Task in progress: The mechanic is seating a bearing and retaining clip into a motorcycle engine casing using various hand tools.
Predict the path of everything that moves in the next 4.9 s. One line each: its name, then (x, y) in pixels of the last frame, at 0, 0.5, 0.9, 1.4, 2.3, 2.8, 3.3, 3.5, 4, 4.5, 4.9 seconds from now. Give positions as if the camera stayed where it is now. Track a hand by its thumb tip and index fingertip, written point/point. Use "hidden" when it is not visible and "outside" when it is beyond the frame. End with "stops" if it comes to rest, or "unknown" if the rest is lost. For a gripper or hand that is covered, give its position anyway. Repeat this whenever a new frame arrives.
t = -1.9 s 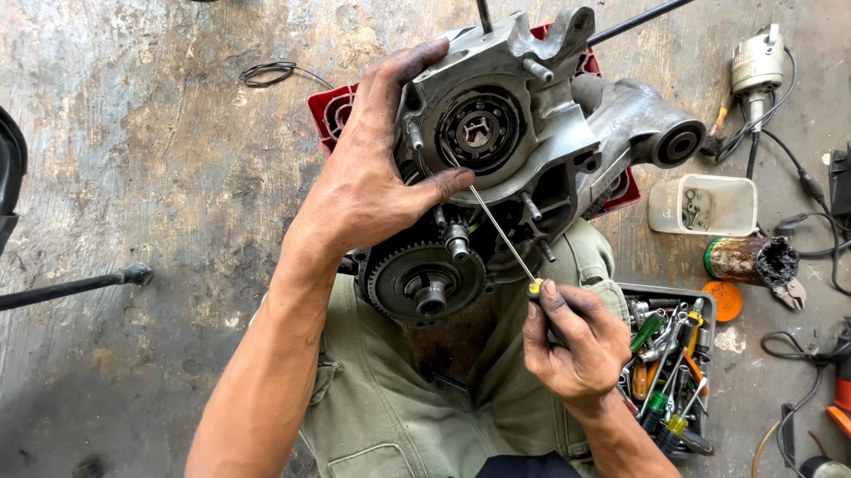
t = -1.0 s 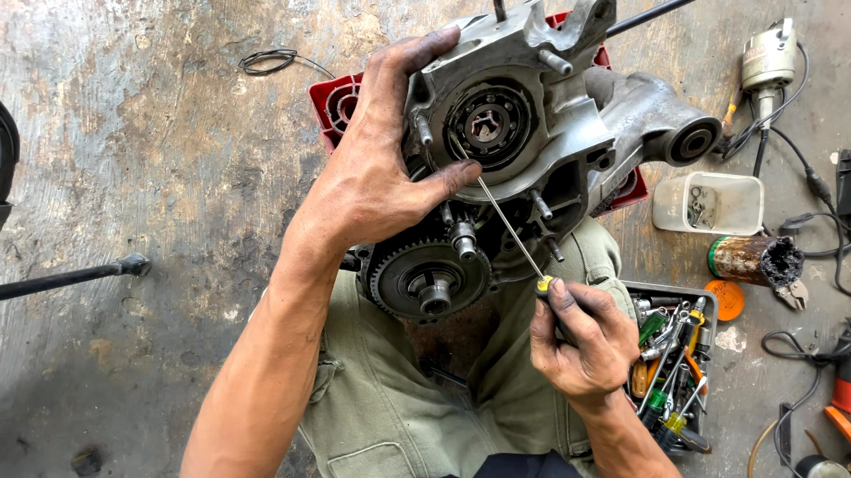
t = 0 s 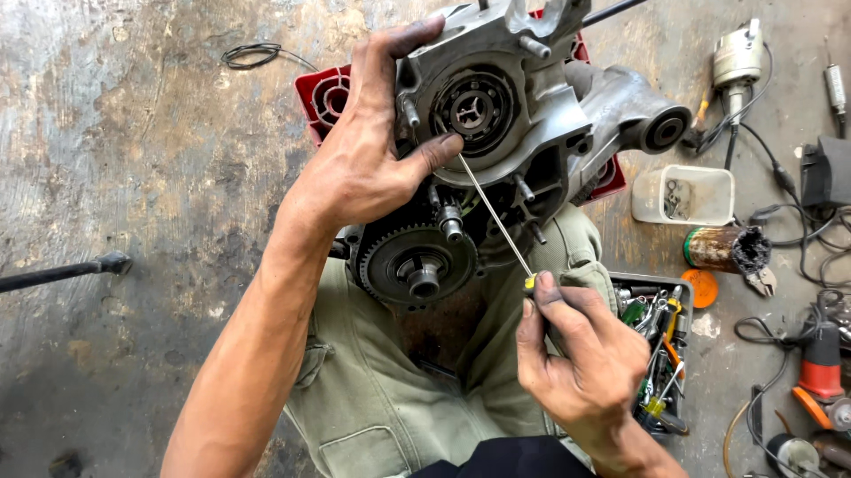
yellow and black handled screwdriver: (512, 246) (500, 281) (484, 293) (482, 301) (513, 216) (537, 141) (526, 142) (522, 136) (526, 123) (521, 135) (522, 139)
grey metal engine casing: (492, 149) (488, 176) (490, 193) (487, 202) (488, 198) (482, 186) stops
left hand: (454, 143)/(434, 28) (466, 180)/(431, 32) (460, 183)/(429, 47) (457, 185)/(431, 61) (473, 174)/(427, 55) (480, 144)/(421, 43) (486, 151)/(429, 45) (483, 155)/(430, 46) (480, 122)/(423, 51) (487, 142)/(422, 56) (488, 145)/(423, 60)
right hand: (532, 294)/(539, 292) (512, 324)/(514, 322) (485, 343)/(496, 327) (484, 345)/(491, 329) (550, 289)/(522, 215) (590, 187)/(548, 142) (598, 168)/(540, 139) (602, 162)/(541, 134) (599, 160)/(545, 119) (589, 168)/(539, 133) (594, 170)/(539, 135)

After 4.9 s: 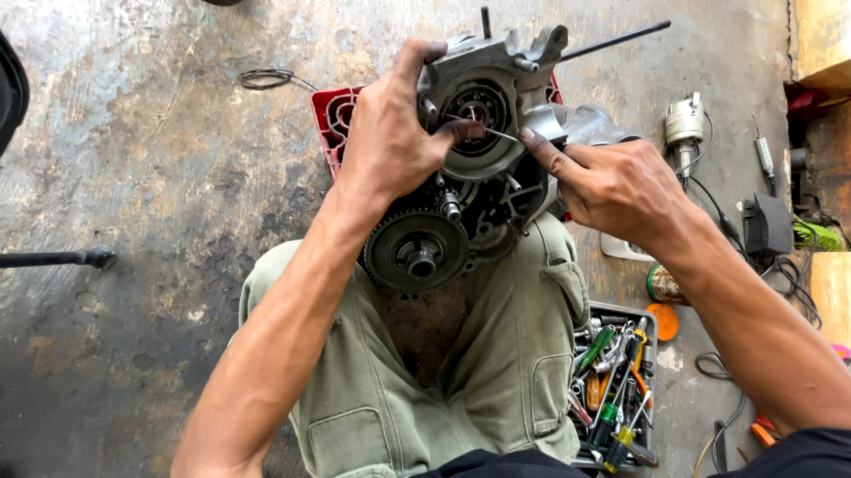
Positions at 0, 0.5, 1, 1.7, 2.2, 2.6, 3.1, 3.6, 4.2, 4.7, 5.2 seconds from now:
left hand: (488, 131)/(443, 56) (483, 130)/(443, 57) (478, 126)/(441, 56) (478, 122)/(439, 57) (472, 119)/(437, 57) (477, 115)/(432, 62) (475, 102)/(426, 65) (479, 113)/(425, 58) (480, 130)/(435, 61) (480, 130)/(432, 59) (479, 123)/(430, 59)
right hand: (569, 169)/(527, 132) (567, 171)/(525, 134) (568, 170)/(525, 132) (565, 167)/(525, 128) (572, 170)/(528, 126) (566, 173)/(527, 129) (559, 175)/(531, 125) (551, 182)/(523, 131) (557, 192)/(522, 142) (567, 181)/(525, 134) (577, 152)/(528, 117)

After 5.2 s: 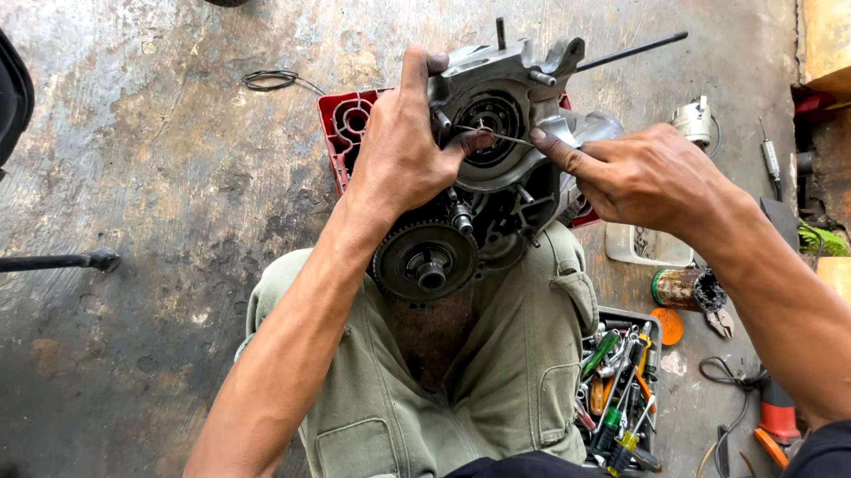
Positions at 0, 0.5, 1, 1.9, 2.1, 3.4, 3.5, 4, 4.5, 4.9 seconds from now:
yellow and black handled screwdriver: (523, 141) (522, 131) (518, 155) stops
left hand: (491, 139)/(443, 75) (482, 120)/(442, 81) (489, 141)/(447, 74) (491, 139)/(447, 78) (493, 140)/(446, 77) (491, 141)/(449, 75) stops
right hand: (588, 166)/(539, 131) (574, 172)/(539, 122) (568, 189)/(532, 147) (565, 200)/(534, 150) (568, 200)/(533, 152) (564, 200)/(531, 154) (564, 202)/(530, 154) (564, 199)/(532, 148) (564, 201)/(532, 151) (564, 198)/(529, 154)

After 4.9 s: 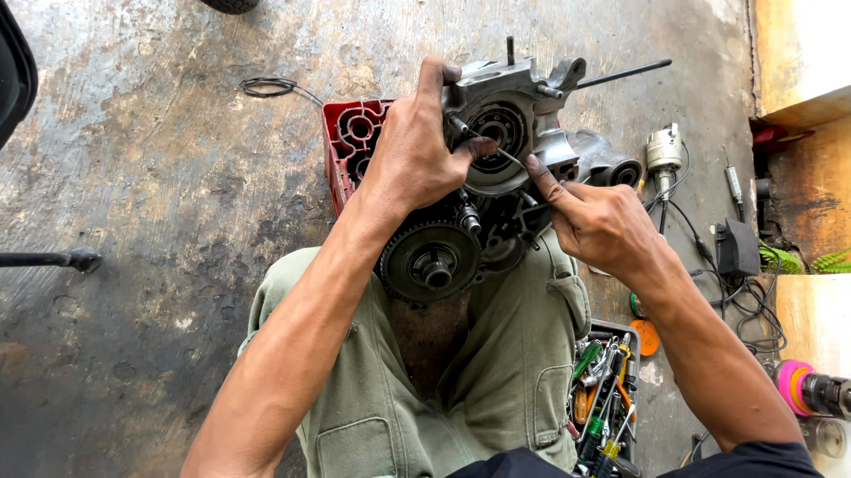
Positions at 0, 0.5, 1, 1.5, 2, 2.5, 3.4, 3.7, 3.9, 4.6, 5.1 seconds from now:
left hand: (496, 146)/(459, 86) (496, 147)/(459, 86) (498, 142)/(458, 88) (496, 138)/(456, 90) (498, 144)/(460, 89) (502, 138)/(459, 89) (496, 150)/(460, 86) (500, 142)/(458, 89) (499, 147)/(458, 88) (501, 140)/(456, 88) (508, 131)/(457, 90)

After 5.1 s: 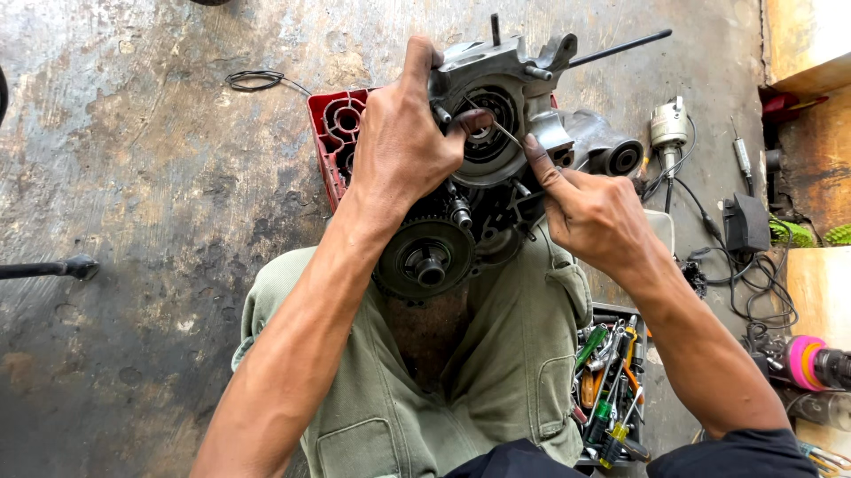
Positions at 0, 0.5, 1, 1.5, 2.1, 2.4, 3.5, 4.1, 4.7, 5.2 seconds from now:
yellow and black handled screwdriver: (519, 142) (511, 155) (515, 153) (491, 179) (491, 165) (493, 161) (494, 159) (485, 162) (488, 166) (497, 162)
grey metal engine casing: (488, 162) (494, 160) (498, 162) (506, 158) stops
left hand: (495, 115)/(438, 74) (485, 123)/(450, 62) (499, 116)/(448, 63) (486, 120)/(462, 51) (492, 117)/(458, 58) stops
right hand: (555, 194)/(532, 139) (537, 209)/(523, 153) (534, 209)/(528, 152) (496, 228)/(513, 173) (498, 226)/(492, 177) (497, 222)/(492, 181) (495, 216)/(497, 168) (495, 223)/(488, 177) (497, 224)/(490, 180) (498, 219)/(496, 176)

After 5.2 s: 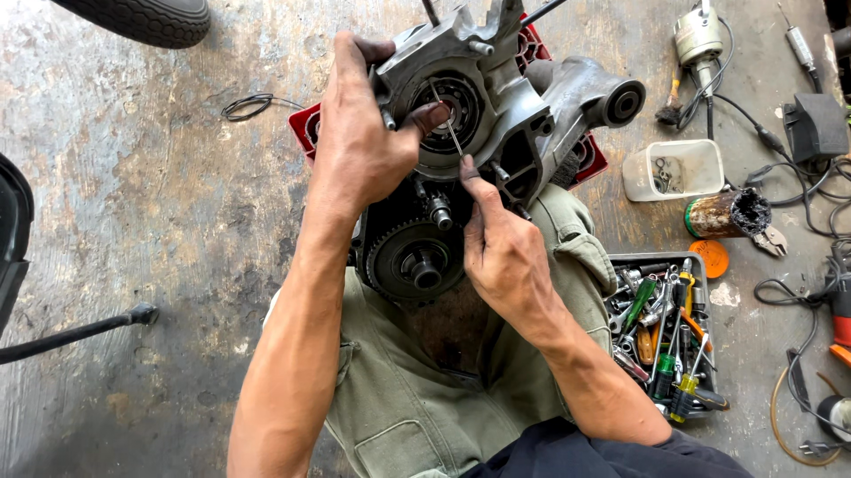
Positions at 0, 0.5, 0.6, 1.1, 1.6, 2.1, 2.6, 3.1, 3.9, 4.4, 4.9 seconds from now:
right hand: (476, 211)/(463, 168) (475, 223)/(466, 165) (472, 223)/(464, 171) (468, 223)/(459, 168) (461, 224)/(457, 171) (462, 235)/(457, 171) (459, 230)/(459, 169) (463, 225)/(454, 169) (459, 229)/(459, 169) (464, 232)/(457, 168) (473, 220)/(465, 176)

